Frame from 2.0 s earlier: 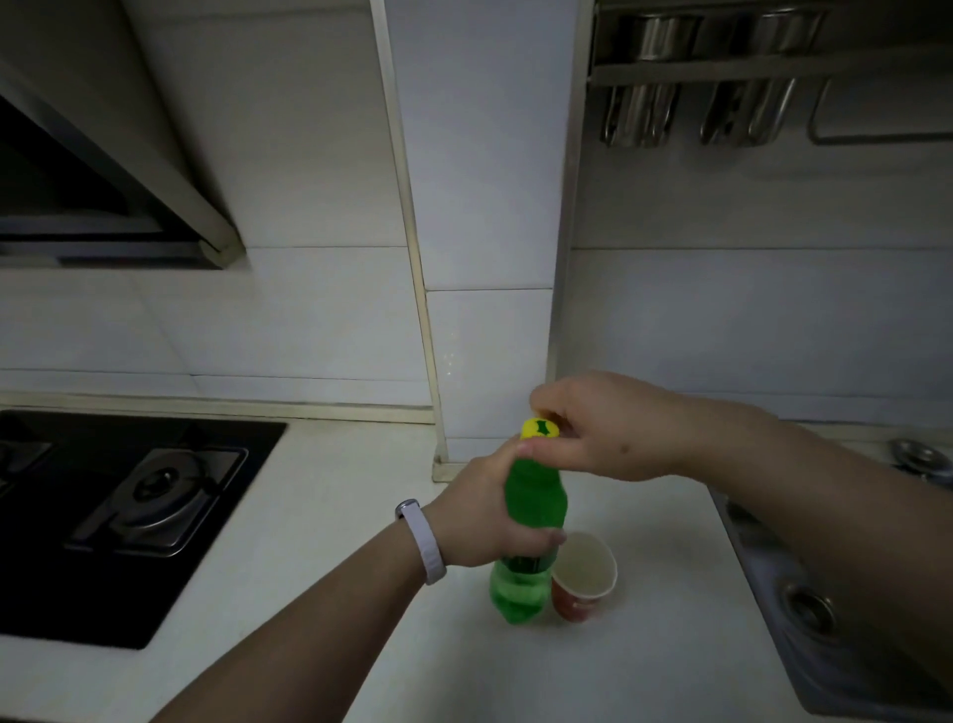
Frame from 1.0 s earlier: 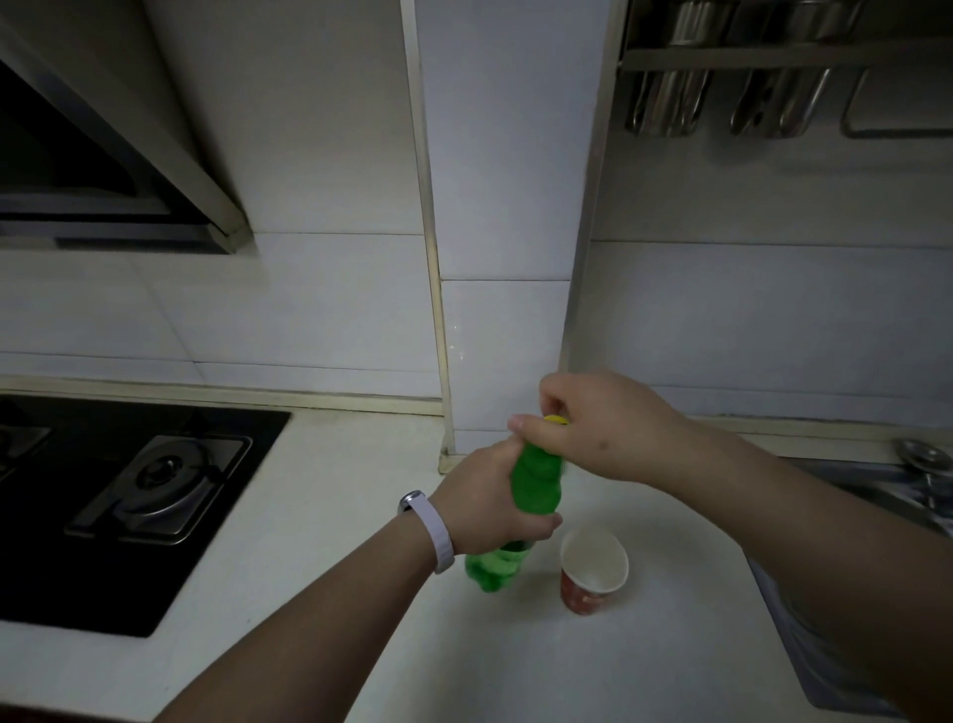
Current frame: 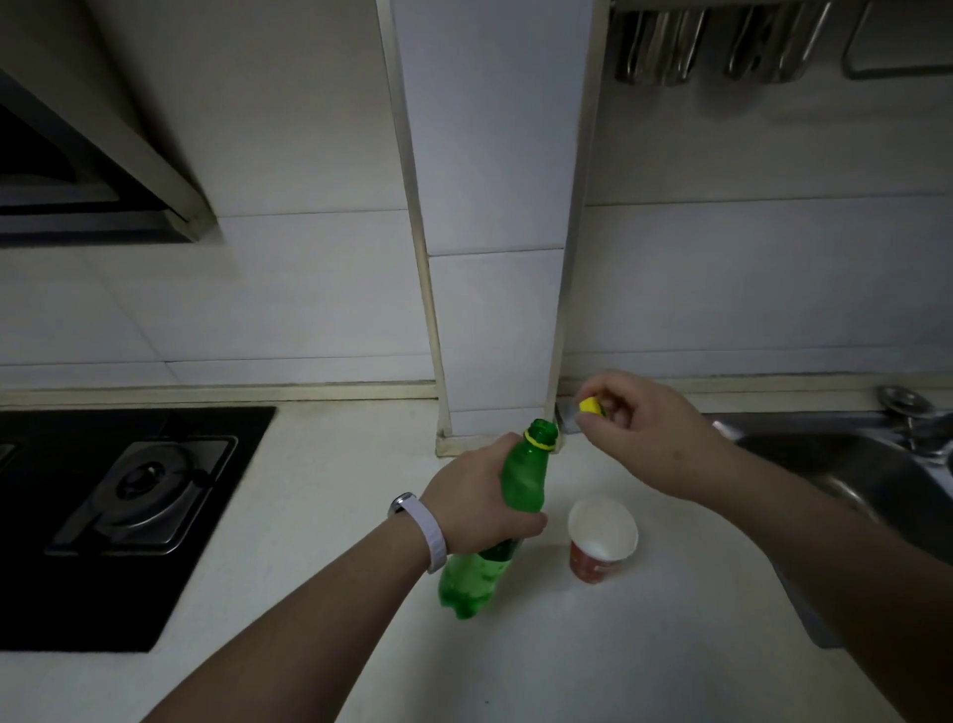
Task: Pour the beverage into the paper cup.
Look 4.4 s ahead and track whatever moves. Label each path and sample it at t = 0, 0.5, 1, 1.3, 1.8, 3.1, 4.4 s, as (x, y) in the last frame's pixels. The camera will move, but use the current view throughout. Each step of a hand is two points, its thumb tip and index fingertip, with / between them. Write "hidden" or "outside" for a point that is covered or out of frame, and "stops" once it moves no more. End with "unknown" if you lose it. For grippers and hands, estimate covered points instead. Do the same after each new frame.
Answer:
green plastic soda bottle: (497, 529) (505, 553) (510, 569) (512, 575) (515, 581) (507, 581) (534, 524)
yellow bottle cap: (591, 405) (654, 474) (674, 500) (679, 502) (679, 509) (681, 511) (623, 441)
left hand: (550, 516)/(534, 456) (557, 554)/(551, 506) (561, 574)/(554, 529) (563, 578)/(554, 534) (566, 587)/(556, 544) (562, 589)/(550, 543) (581, 525)/(561, 459)
right hand: (579, 415)/(579, 412) (647, 479)/(639, 475) (668, 502)/(660, 504) (673, 503)/(664, 507) (673, 510)/(665, 512) (673, 511)/(666, 515) (618, 449)/(614, 429)

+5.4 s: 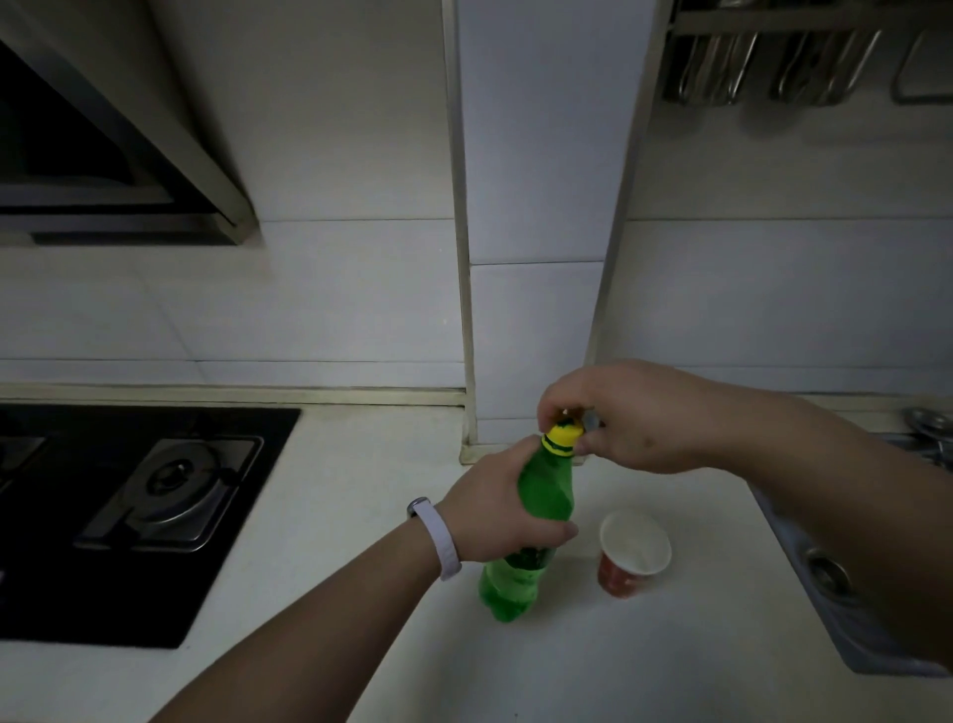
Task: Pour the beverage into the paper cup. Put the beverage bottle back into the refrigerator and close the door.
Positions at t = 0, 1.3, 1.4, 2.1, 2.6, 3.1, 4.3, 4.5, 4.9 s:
green plastic soda bottle: (532, 531) (475, 548) (477, 548) (521, 527) (589, 531) (610, 554) (430, 704) outside outside
yellow bottle cap: (564, 434) (508, 459) (510, 457) (562, 445) (621, 433) (648, 452) (303, 621) outside hidden
left hand: (576, 524)/(569, 449) (523, 549)/(521, 470) (525, 550)/(523, 471) (570, 522)/(560, 464) (645, 492)/(633, 451) (672, 492)/(653, 482) (365, 582)/(373, 569) (209, 715)/(221, 695) outside
right hand: (562, 444)/(543, 435) (501, 467)/(499, 454) (495, 465)/(521, 459) (547, 456)/(539, 440) (615, 441)/(598, 430) (642, 463)/(645, 459) (538, 605)/(478, 542) (430, 690)/(361, 621) outside

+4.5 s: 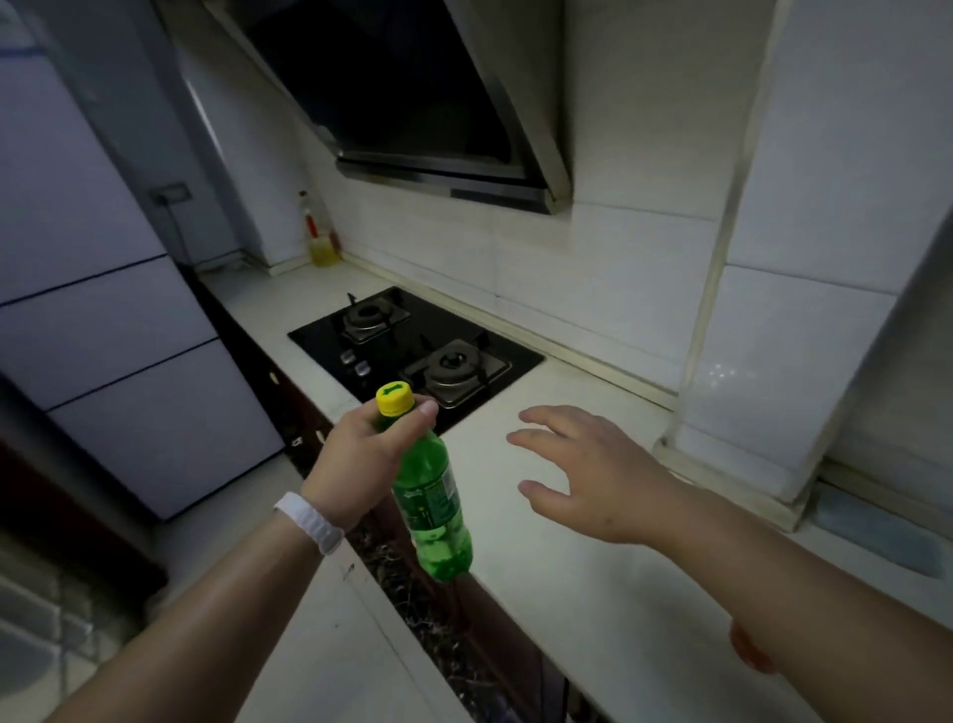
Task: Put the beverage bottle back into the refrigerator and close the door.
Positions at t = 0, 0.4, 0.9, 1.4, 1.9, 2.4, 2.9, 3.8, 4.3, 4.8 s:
green plastic soda bottle: (427, 489) (219, 482) (49, 484) (68, 432) (84, 368) (18, 375) outside outside outside outside
yellow bottle cap: (395, 397) (177, 408) (12, 424) (24, 388) (34, 342) outside outside outside outside outside
left hand: (429, 400)/(435, 402) (214, 408)/(222, 400) (52, 420)/(56, 417) (59, 381)/(62, 382) (65, 335)/(66, 336) (4, 344)/(5, 343) outside outside outside outside
right hand: (519, 481)/(504, 429) (309, 458)/(304, 417) (137, 458)/(134, 423) (138, 410)/(141, 402) (143, 351)/(147, 350) (79, 350)/(82, 351) outside (2, 278)/outside outside outside

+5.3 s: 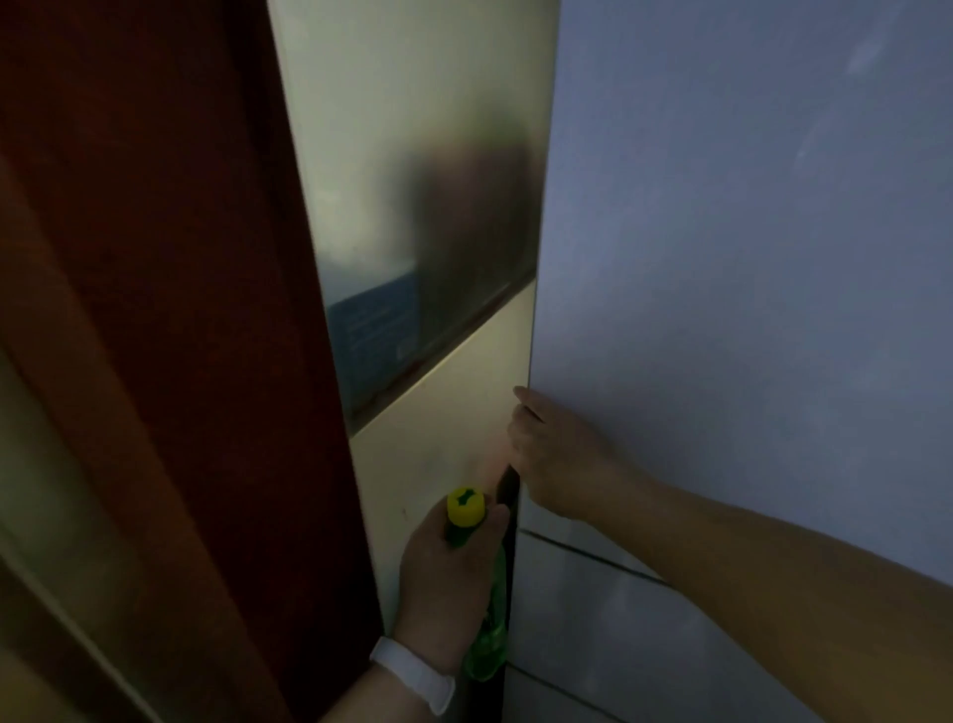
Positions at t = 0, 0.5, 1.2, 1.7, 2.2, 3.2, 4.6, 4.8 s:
green plastic soda bottle: (481, 592) (469, 644) outside outside hidden hidden hidden hidden
yellow bottle cap: (465, 504) (448, 540) outside outside hidden hidden hidden hidden
white upper refrigerator door: (759, 261) (748, 272) (855, 352) outside outside outside outside outside
left hand: (503, 503)/(500, 494) (493, 530)/(498, 543) outside outside unknown
right hand: (521, 462)/(532, 442) (522, 509)/(530, 489) outside/(506, 701) outside unknown

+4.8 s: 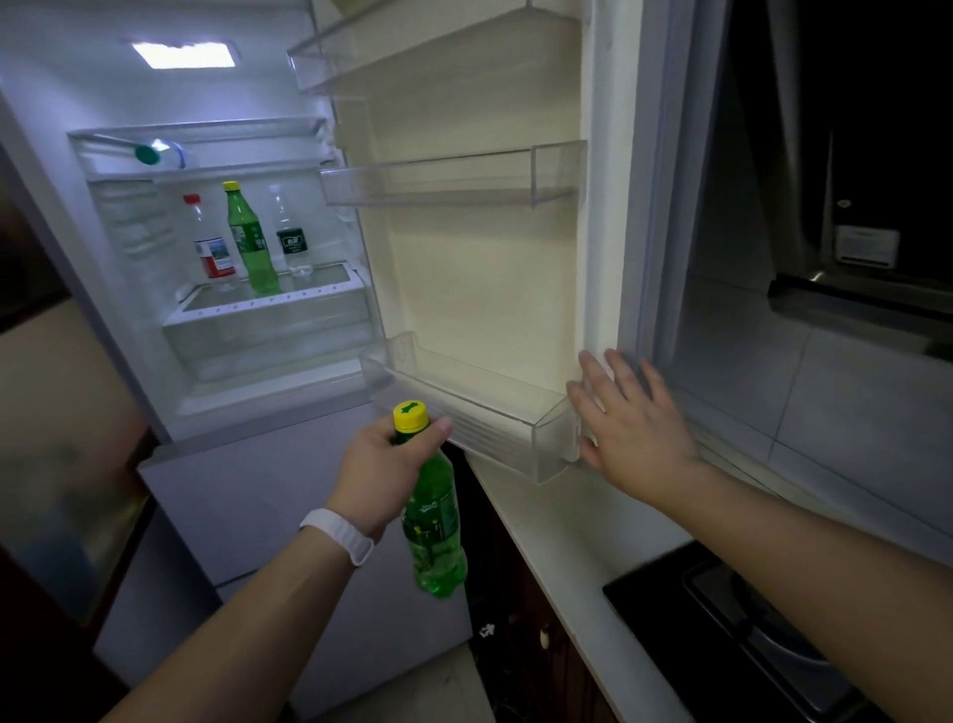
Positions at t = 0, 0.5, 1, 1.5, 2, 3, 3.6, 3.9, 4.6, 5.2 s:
green plastic soda bottle: (430, 508) (303, 466) (190, 386) (173, 313) (184, 265) (208, 250) stops
yellow bottle cap: (410, 414) (260, 371) (144, 303) (127, 232) (155, 197) (183, 190) stops
white upper refrigerator door: (484, 209) (531, 209) stops
left hand: (446, 421)/(446, 426) (298, 373)/(303, 387) (181, 306)/(184, 315) (156, 232)/(165, 248) (179, 197)/(182, 218) (196, 194)/(198, 208) (207, 208)/(193, 211) (212, 218)/(189, 217) (210, 300)/(199, 280) (206, 343)/(206, 314)
right hand: (591, 446)/(586, 388) (404, 411)/(398, 361) (269, 366)/(266, 328) (237, 320)/(236, 290) (219, 270)/(219, 246) (218, 249)/(219, 230) (228, 253)/(229, 234) (226, 254)/(226, 236) (235, 279)/(234, 261) (259, 343)/(262, 319)

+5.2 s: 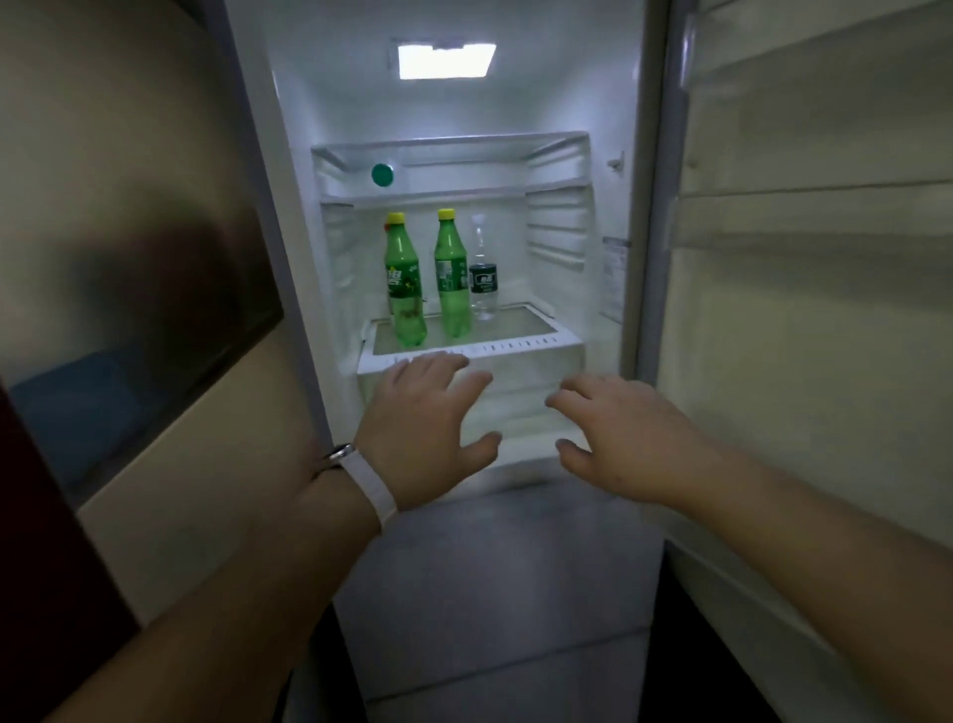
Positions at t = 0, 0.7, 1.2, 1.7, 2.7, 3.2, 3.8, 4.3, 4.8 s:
white upper refrigerator door: (819, 253) (819, 253) (819, 253) outside outside outside (678, 380) (519, 343) (488, 312)
left hand: (492, 438)/(476, 387) (878, 647)/(833, 526) outside outside outside outside outside (434, 700)/(447, 592) (391, 566)/(385, 483)
right hand: (556, 442)/(548, 401) outside outside unknown

